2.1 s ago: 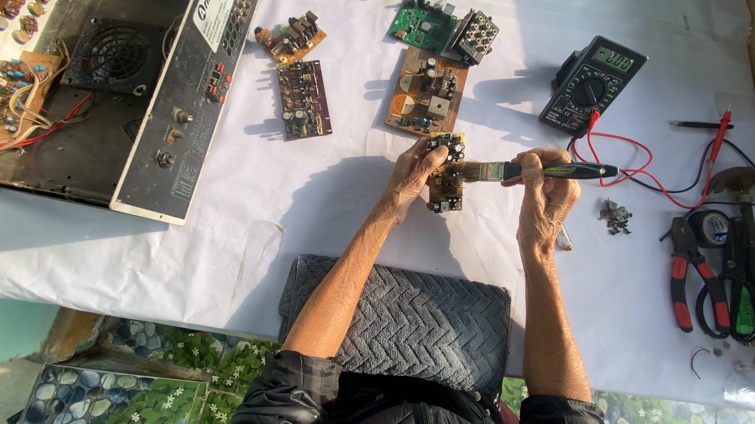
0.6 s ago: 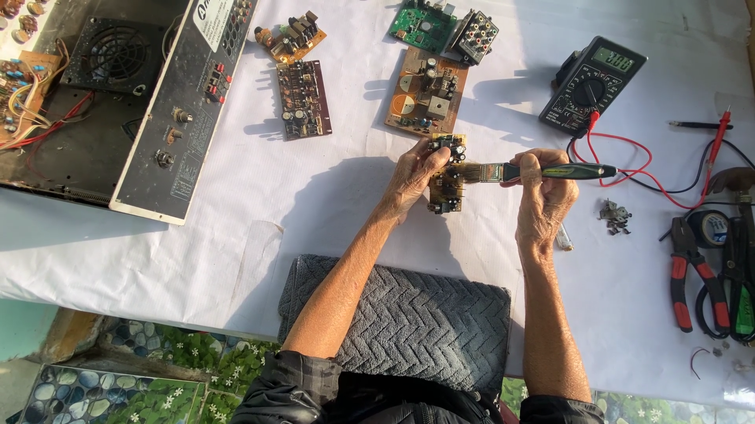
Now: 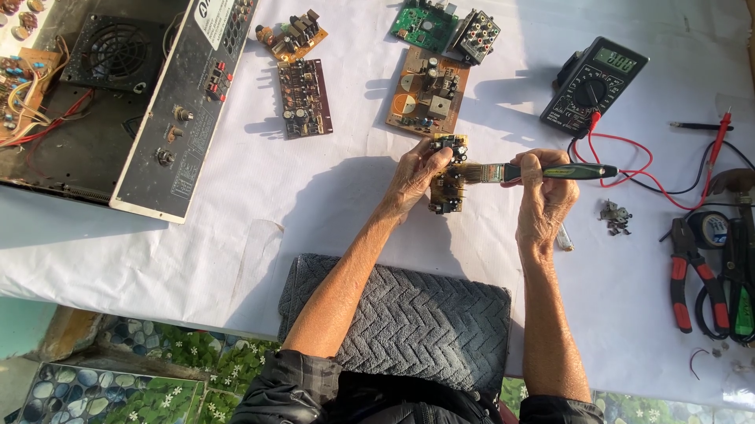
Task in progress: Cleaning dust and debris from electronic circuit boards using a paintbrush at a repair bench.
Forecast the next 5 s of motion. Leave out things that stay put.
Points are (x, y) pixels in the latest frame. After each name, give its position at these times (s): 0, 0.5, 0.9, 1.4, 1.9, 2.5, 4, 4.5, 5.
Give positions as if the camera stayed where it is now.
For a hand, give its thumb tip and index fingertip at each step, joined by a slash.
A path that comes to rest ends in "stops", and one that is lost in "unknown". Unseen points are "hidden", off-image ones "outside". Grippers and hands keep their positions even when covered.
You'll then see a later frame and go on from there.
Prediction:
paintbrush with black and green handle: (533, 172) (533, 173) (533, 173) (532, 173) (534, 172) (536, 172) (540, 172) (546, 172) (552, 172)
right hand: (529, 152)/(521, 160) (528, 153)/(521, 160) (527, 153)/(520, 159) (527, 153)/(520, 159) (529, 152)/(521, 158) (532, 153)/(525, 159) (537, 153)/(528, 157) (540, 153)/(531, 157) (548, 153)/(539, 157)

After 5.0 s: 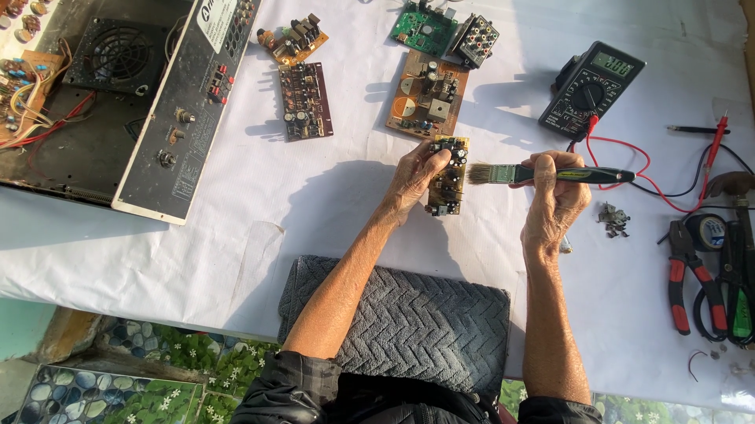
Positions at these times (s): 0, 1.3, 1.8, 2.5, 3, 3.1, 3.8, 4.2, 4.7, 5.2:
left hand: (446, 154)/(449, 144) (444, 151)/(448, 140) (448, 151)/(453, 138) (447, 152)/(450, 136) (447, 148)/(449, 130) (446, 151)/(448, 133) (443, 148)/(445, 130) (432, 154)/(437, 142) (437, 148)/(445, 135) (431, 139)/(444, 129)

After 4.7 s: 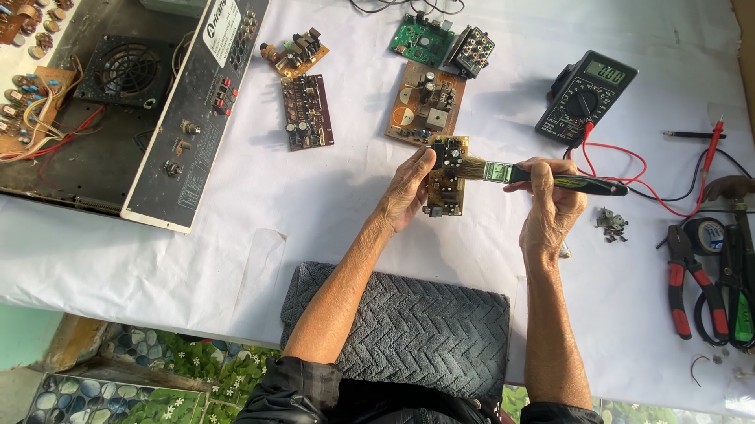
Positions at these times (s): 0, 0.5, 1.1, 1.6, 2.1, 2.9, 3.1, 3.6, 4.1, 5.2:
yellow circuit board with black capacitors: (446, 175) (441, 170) (441, 168) (441, 172) (446, 174) (446, 173) (445, 173) (446, 172) (436, 168) (433, 165)
paintbrush with black and green handle: (543, 178) (548, 177) (525, 174) (512, 180) (519, 178) (519, 178) (519, 178) (519, 179) (507, 185) (489, 195)
left hand: (435, 155)/(442, 143) (428, 147)/(441, 137) (423, 154)/(437, 136) (432, 154)/(442, 126) (439, 157)/(448, 129) (439, 158)/(448, 131) (440, 158)/(448, 131) (441, 158)/(450, 130) (428, 148)/(440, 128) (421, 143)/(436, 128)
right hand: (542, 163)/(533, 168) (551, 161)/(541, 168) (510, 166)/(514, 165) (498, 172)/(502, 173) (499, 168)/(505, 169) (496, 168)/(504, 169) (493, 168)/(499, 170) (493, 169)/(500, 172) (483, 177)/(485, 174) (469, 196)/(466, 197)

